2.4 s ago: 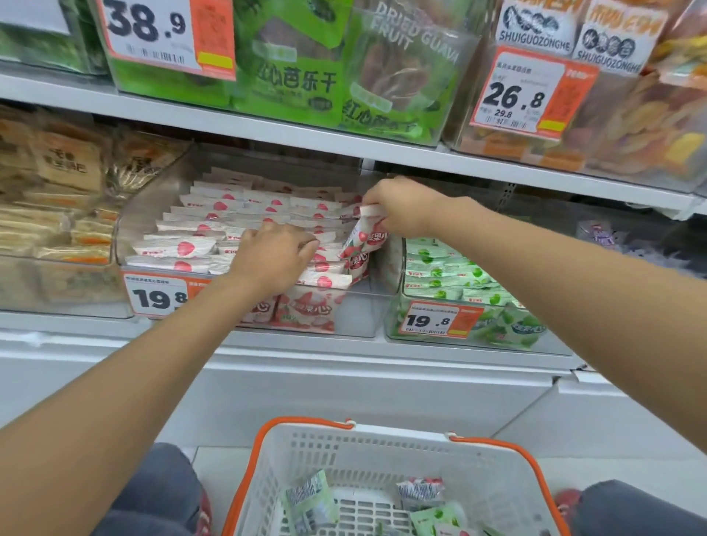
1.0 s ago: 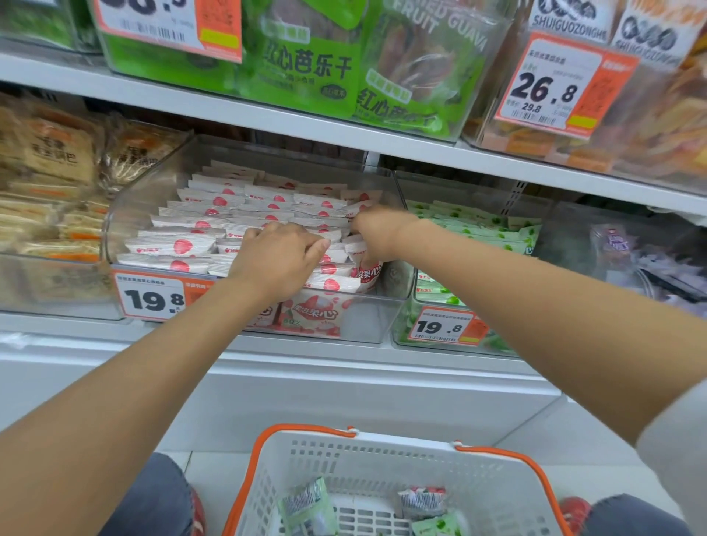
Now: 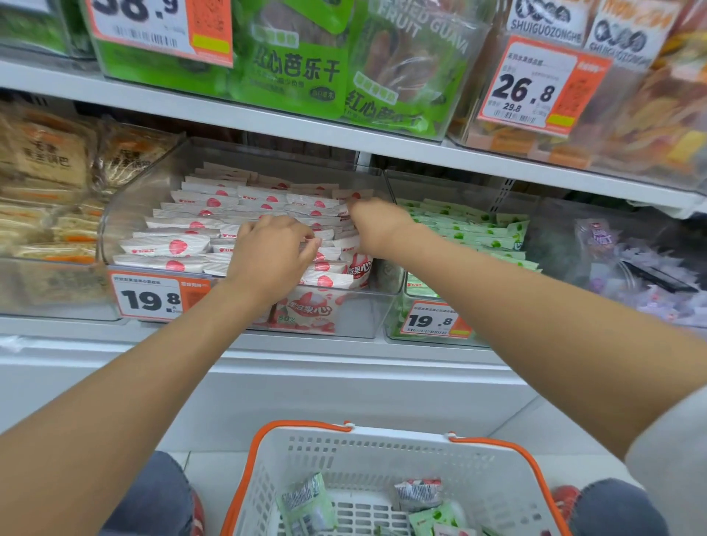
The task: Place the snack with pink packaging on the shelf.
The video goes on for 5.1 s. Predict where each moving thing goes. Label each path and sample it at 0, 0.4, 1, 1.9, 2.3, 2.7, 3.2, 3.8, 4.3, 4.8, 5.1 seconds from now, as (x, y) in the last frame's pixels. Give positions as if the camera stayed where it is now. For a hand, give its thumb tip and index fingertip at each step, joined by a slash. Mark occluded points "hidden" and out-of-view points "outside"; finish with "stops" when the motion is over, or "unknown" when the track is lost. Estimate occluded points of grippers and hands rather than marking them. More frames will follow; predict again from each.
pink snack packet: (453, 532) (453, 532) outside (397, 314) (371, 231) (361, 262) (358, 267) (367, 269) stops
pink snack packet: hidden outside outside outside outside outside outside outside outside (369, 462) (401, 375)
left hand: (316, 235)/(312, 235) (346, 347)/(341, 357) (334, 514)/(333, 531) (407, 348)/(392, 340) (334, 282)/(313, 245) (334, 283)/(313, 243) (335, 284)/(314, 244) (324, 495)/(316, 497) outside (382, 472)/(376, 454) (385, 405)/(375, 377)
right hand: (366, 238)/(357, 222) (386, 329)/(380, 325) outside/(460, 526) (411, 327)/(424, 318) (388, 227)/(395, 227) (370, 250)/(357, 251) (360, 258)/(370, 254) (421, 496)/(411, 500) outside (389, 496)/(405, 493) (413, 420)/(408, 396)

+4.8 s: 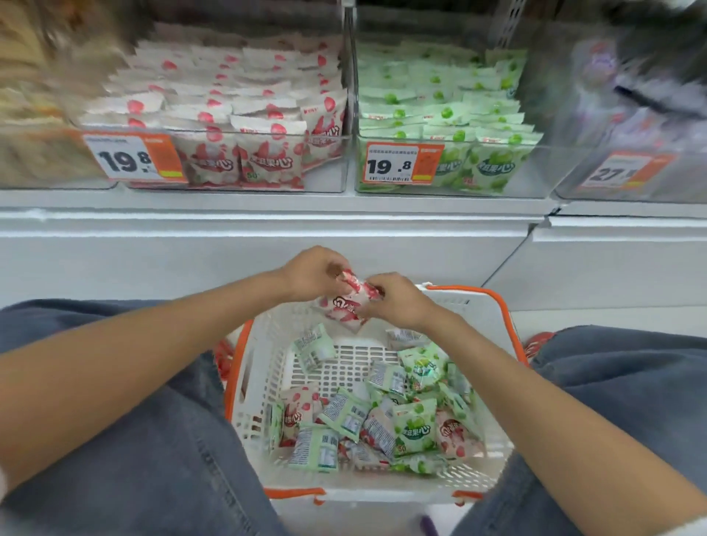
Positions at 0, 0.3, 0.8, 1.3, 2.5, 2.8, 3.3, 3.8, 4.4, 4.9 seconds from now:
pink snack packet: (349, 298) (367, 220) (333, 154) (329, 108) (323, 139) stops
pink snack packet: (303, 404) (303, 404) (303, 404) (303, 404) (303, 404) (303, 404) (303, 404) (312, 404) (372, 304) (357, 191)
left hand: (351, 297)/(348, 286) (342, 237)/(332, 214) (331, 181)/(322, 149) (317, 159)/(300, 125) (289, 152)/(263, 92) (281, 161)/(277, 152) (281, 382)/(276, 386) (313, 388)/(310, 389) (380, 279)/(375, 287) (355, 226)/(345, 215)
right hand: (359, 315)/(370, 310) (368, 249)/(365, 231) (344, 168)/(340, 156) (330, 114)/(349, 105) (334, 104)/(326, 103) (333, 107)/(324, 109) (399, 384)/(391, 394) (379, 378)/(373, 382) (372, 320)/(382, 307) (369, 200)/(369, 180)

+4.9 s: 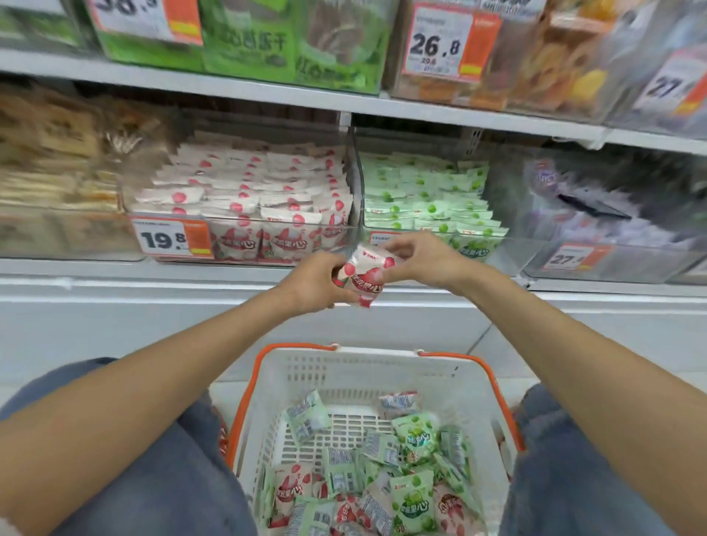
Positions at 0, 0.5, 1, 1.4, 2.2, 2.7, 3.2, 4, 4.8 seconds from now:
pink snack packet: (366, 273) (337, 188) (338, 209) (332, 222) (330, 240) stops
pink snack packet: (292, 490) (292, 490) (292, 490) (292, 490) (292, 490) (292, 490) (292, 490) (292, 490) (315, 471)
left hand: (361, 301)/(352, 291) (304, 215)/(299, 213) (291, 205)/(287, 209) (285, 204)/(286, 208) (288, 206)/(294, 206) (301, 204)/(313, 205) (310, 212)/(311, 217) (291, 442)/(291, 446) (309, 462)/(310, 459)
right hand: (375, 280)/(374, 264) (343, 190)/(365, 181) (344, 201)/(347, 186) (332, 218)/(331, 197) (341, 218)/(337, 215) (335, 226)/(331, 219) (343, 214)/(339, 208) (387, 436)/(384, 444) (367, 445)/(359, 436)

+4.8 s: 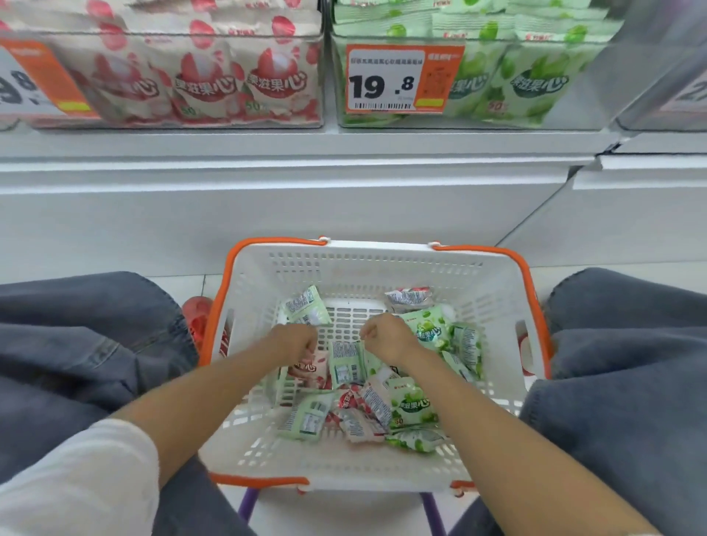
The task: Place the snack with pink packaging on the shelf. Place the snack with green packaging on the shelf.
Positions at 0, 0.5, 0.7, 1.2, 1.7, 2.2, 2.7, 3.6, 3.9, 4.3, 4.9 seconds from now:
pink snack packet: (310, 368) (313, 183) (243, 118) outside outside outside outside outside stops
green snack packet: (305, 308) (305, 308) (305, 308) (305, 308) (305, 308) (305, 308) (305, 308) (305, 308) (305, 308) (307, 312) (398, 244)
left hand: (308, 357)/(307, 356) (305, 133)/(315, 167) (225, 54)/(226, 132) outside outside outside outside (199, 131)/(170, 153) (276, 284)/(269, 287) (272, 315)/(273, 321) (389, 267)/(398, 257)
right hand: (367, 346)/(359, 336) (315, 206)/(311, 207) (247, 110)/(246, 133) outside outside outside outside (255, 102)/(243, 104) (387, 313)/(384, 316) (316, 314)/(319, 316) (405, 253)/(399, 229)

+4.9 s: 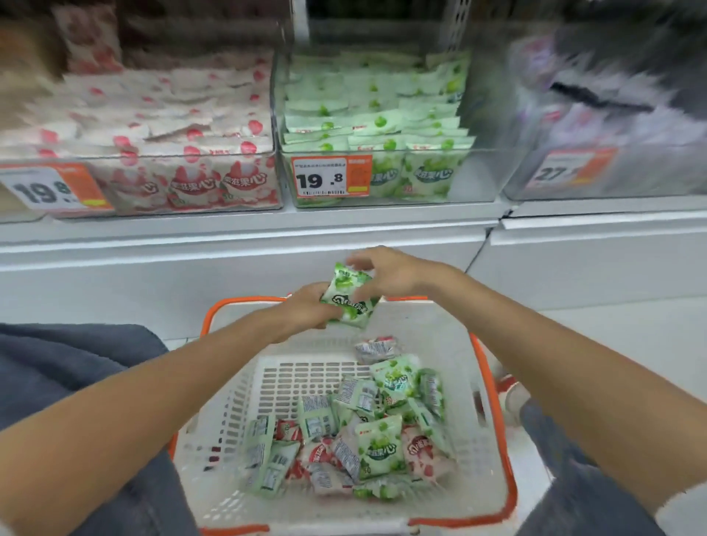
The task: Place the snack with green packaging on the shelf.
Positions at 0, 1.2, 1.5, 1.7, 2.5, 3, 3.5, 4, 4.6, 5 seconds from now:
green snack packet: (350, 294) (489, 54) (463, 55) (463, 59) (456, 78) (456, 89) stops
left hand: (343, 314)/(350, 305) (427, 77)/(411, 67) (429, 96)/(411, 76) (430, 94)/(410, 75) (429, 95)/(409, 78) (429, 95)/(410, 78) (429, 96)/(410, 79) (429, 93)/(413, 74) (320, 323)/(309, 331) (307, 354)/(297, 364)
right hand: (352, 300)/(349, 281) (507, 57)/(502, 39) (493, 48)/(476, 39) (489, 51)/(469, 35) (475, 67)/(457, 78) (456, 91)/(449, 88) (453, 87)/(460, 81) (464, 72)/(458, 68) (405, 333)/(397, 333) (400, 377)/(401, 359)

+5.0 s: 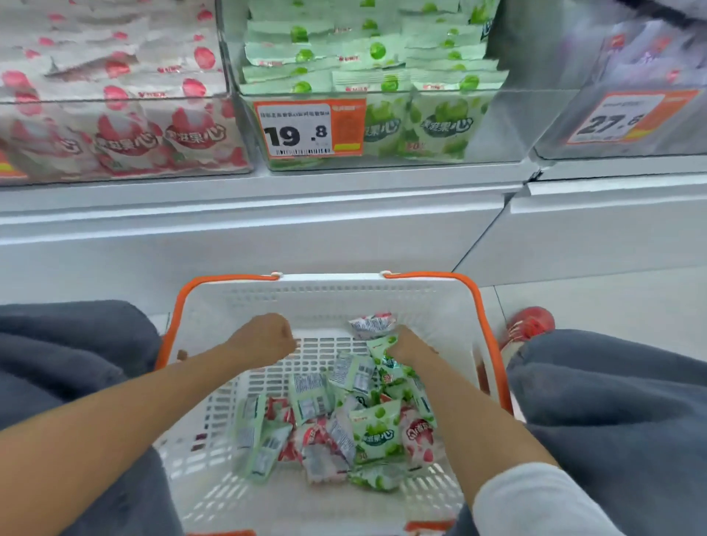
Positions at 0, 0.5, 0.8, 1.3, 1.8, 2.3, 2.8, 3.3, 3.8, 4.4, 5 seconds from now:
green snack packet: (387, 354) (387, 351) (375, 262) outside outside (476, 10) (480, 2) (480, 2) (480, 2) (480, 2) hidden
green snack packet: (421, 398) (421, 398) (421, 398) (421, 398) (421, 398) (421, 398) (421, 398) (421, 398) (416, 397) (359, 315) outside
left hand: (292, 340)/(282, 351) (308, 347)/(308, 351) (383, 313)/(372, 278) outside (418, 27)/outside (418, 28)/(395, 3) (415, 11)/outside (333, 258)/(322, 256) (301, 336)/(294, 342) (359, 346)/(352, 330) (416, 43)/outside
right hand: (396, 357)/(398, 336) (406, 339)/(395, 337) (407, 248)/(395, 243) outside outside (491, 12)/(475, 1) outside (406, 248)/(397, 253) (418, 406)/(416, 381) (370, 322)/(366, 307) outside

